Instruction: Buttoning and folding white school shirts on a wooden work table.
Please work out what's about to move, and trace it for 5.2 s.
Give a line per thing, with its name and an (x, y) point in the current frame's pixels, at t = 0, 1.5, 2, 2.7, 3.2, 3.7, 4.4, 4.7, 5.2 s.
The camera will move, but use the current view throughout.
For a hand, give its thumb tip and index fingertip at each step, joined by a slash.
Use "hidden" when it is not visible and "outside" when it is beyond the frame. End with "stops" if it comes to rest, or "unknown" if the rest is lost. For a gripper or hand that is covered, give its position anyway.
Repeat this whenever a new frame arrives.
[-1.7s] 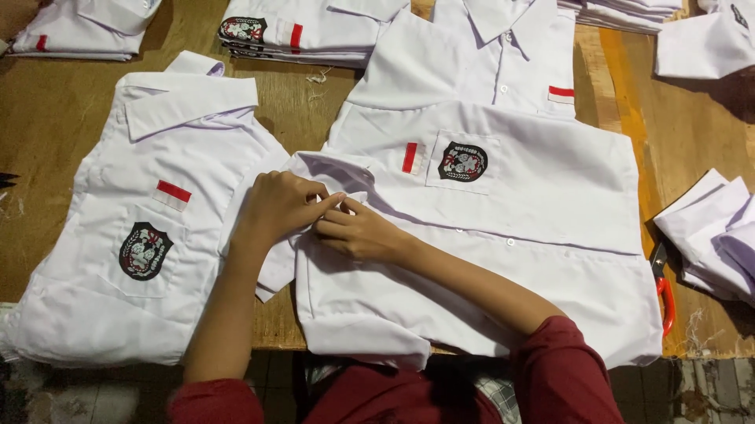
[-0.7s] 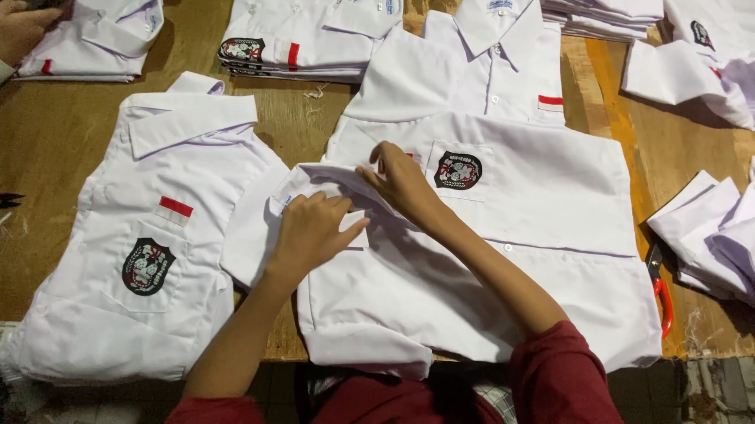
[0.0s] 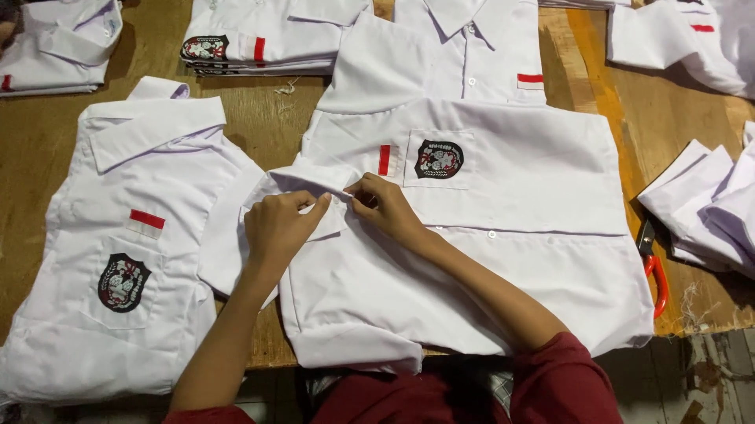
left hand: (326, 195)/(312, 210) (331, 209)/(323, 218) (327, 203)/(322, 213) (332, 197)/(326, 209) (331, 195)/(328, 208) (338, 198)/(330, 207) (283, 186)/(294, 168) (285, 177)/(299, 172) (299, 186)/(309, 179)
right hand: (352, 202)/(347, 193) (343, 205)/(355, 216) (342, 207)/(352, 212) (347, 193)/(352, 204) (340, 196)/(342, 203) (344, 204)/(348, 210) (347, 210)/(359, 206) stops

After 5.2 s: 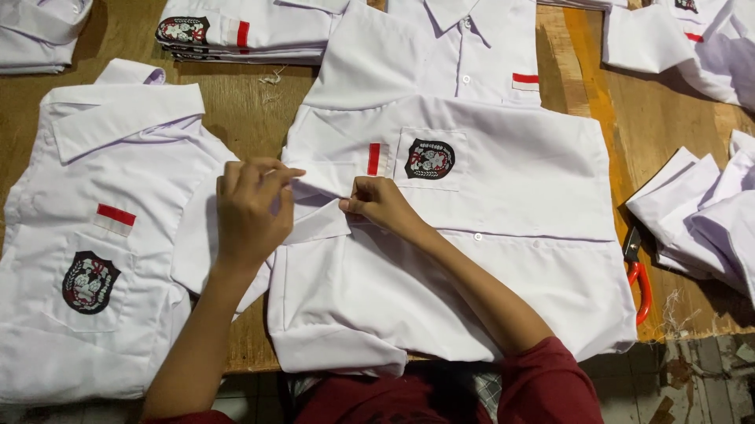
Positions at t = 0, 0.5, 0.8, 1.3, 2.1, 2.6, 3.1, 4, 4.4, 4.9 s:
left hand: (286, 183)/(296, 177) (330, 207)/(325, 198) (329, 208)/(316, 206) (334, 209)/(324, 211) (340, 212)/(333, 211) (344, 212)/(337, 211) (341, 207)/(330, 197) (336, 202)/(329, 194) (325, 199)/(320, 192) (315, 206)/(317, 203)
right hand: (342, 208)/(350, 209) (342, 205)/(348, 208) (343, 203)/(345, 209) (346, 199)/(351, 202) (351, 193)/(349, 194) (362, 195)/(356, 195) (347, 185)/(346, 183) (352, 186)/(349, 185) (345, 196)/(339, 180) (338, 208)/(337, 202)

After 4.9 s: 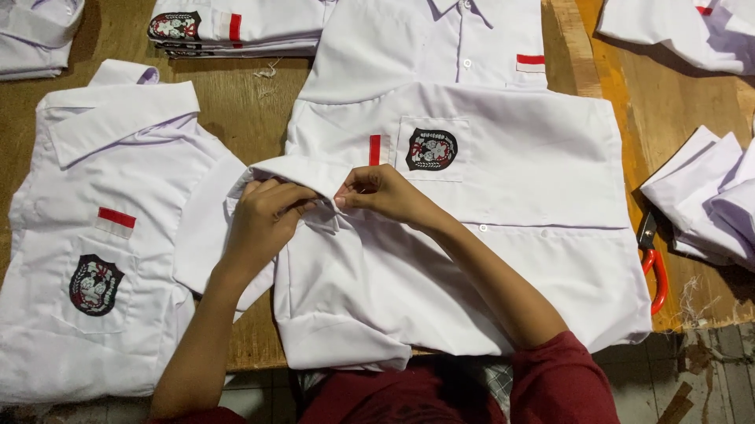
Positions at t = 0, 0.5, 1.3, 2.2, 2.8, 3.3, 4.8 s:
left hand: (312, 203)/(314, 200) (325, 204)/(312, 207) (325, 198)/(311, 206) (326, 197)/(317, 206) (317, 195)/(305, 202) (306, 203)/(295, 212) (306, 208)/(307, 216)
right hand: (336, 204)/(335, 198) (332, 196)/(334, 195) (329, 196)/(334, 197) (334, 202)/(336, 195) (330, 206)/(329, 193) (326, 207)/(321, 194) (323, 223)/(323, 210)

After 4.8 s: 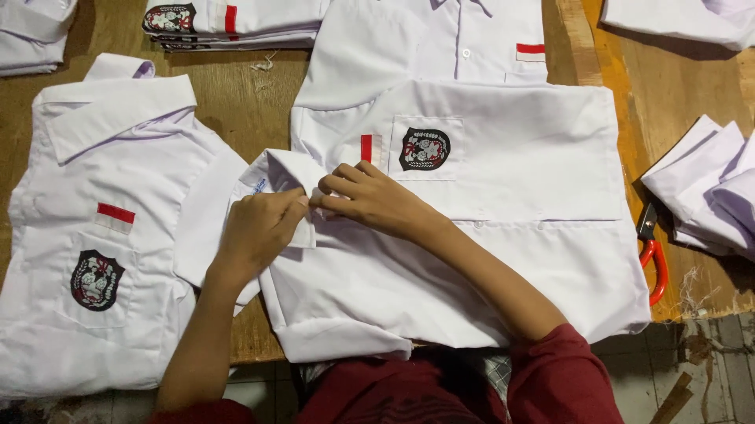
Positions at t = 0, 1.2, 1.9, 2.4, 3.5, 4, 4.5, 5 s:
white school shirt with badge and flag patch: (434, 221) (441, 226) (400, 267) (466, 357) (446, 243) (446, 262) (439, 264) (444, 271)
left hand: (305, 200)/(306, 207) (280, 279)/(261, 266) (217, 283)/(200, 252) (265, 242)/(295, 201) (369, 293)/(351, 261) (343, 321)/(337, 301) (333, 385)/(331, 336) (335, 169)/(319, 137)
right hand: (321, 214)/(322, 201) (330, 141)/(311, 132) (370, 148)/(389, 142) (713, 374)/(691, 345) (582, 301)/(578, 281) (573, 342)/(561, 309) (554, 374)/(559, 379) (588, 184)/(616, 151)

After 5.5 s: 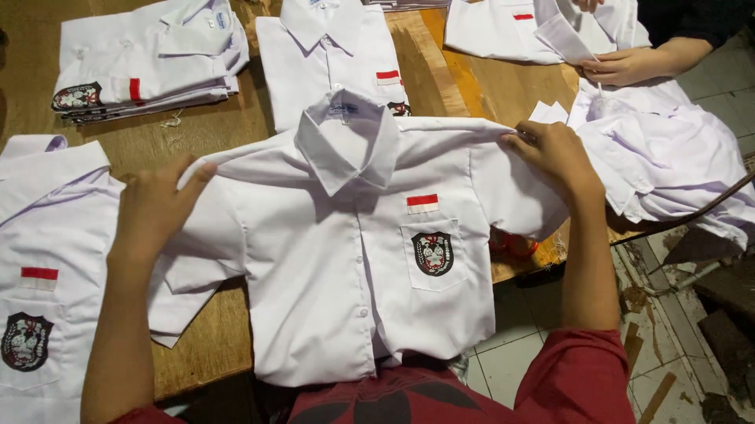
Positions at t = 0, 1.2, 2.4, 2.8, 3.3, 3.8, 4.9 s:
white school shirt with badge and flag patch: (363, 250) (362, 251) (355, 238) (354, 244) (354, 245) (353, 245) (353, 238)
left hand: (214, 163)/(198, 173) (359, 105)/(355, 125) (324, 116)/(322, 115) (323, 115)/(322, 128) (321, 116)/(319, 128) (341, 122)/(340, 123) (317, 118)/(305, 121)
right hand: (503, 138)/(519, 145) (445, 107)/(446, 73) (350, 110)/(346, 106) (348, 113)/(342, 111) (367, 136)/(362, 122) (366, 137)/(362, 123) (373, 119)/(381, 115)

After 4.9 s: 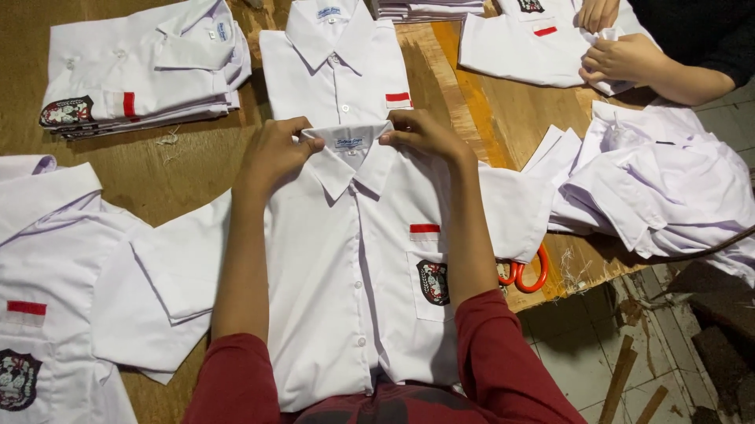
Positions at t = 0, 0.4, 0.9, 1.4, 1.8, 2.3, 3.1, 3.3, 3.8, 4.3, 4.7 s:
left hand: (324, 144)/(311, 146) (412, 125)/(384, 133) (403, 131)/(376, 138) (399, 125)/(374, 135) (389, 121)/(367, 132) (394, 126)/(369, 133) (269, 167)/(264, 162) (231, 210)/(205, 205) (188, 222)/(173, 239) (170, 231)/(145, 267) (275, 193)/(262, 188)
right hand: (382, 143)/(391, 140) (396, 148)/(382, 137) (449, 177)/(457, 169) (521, 178)/(531, 187) (525, 163)/(528, 168) (536, 154)/(549, 142) (330, 186)/(324, 184) (293, 183)/(282, 170) (294, 189)/(284, 163) (316, 153)/(309, 150) (319, 164)/(316, 155)

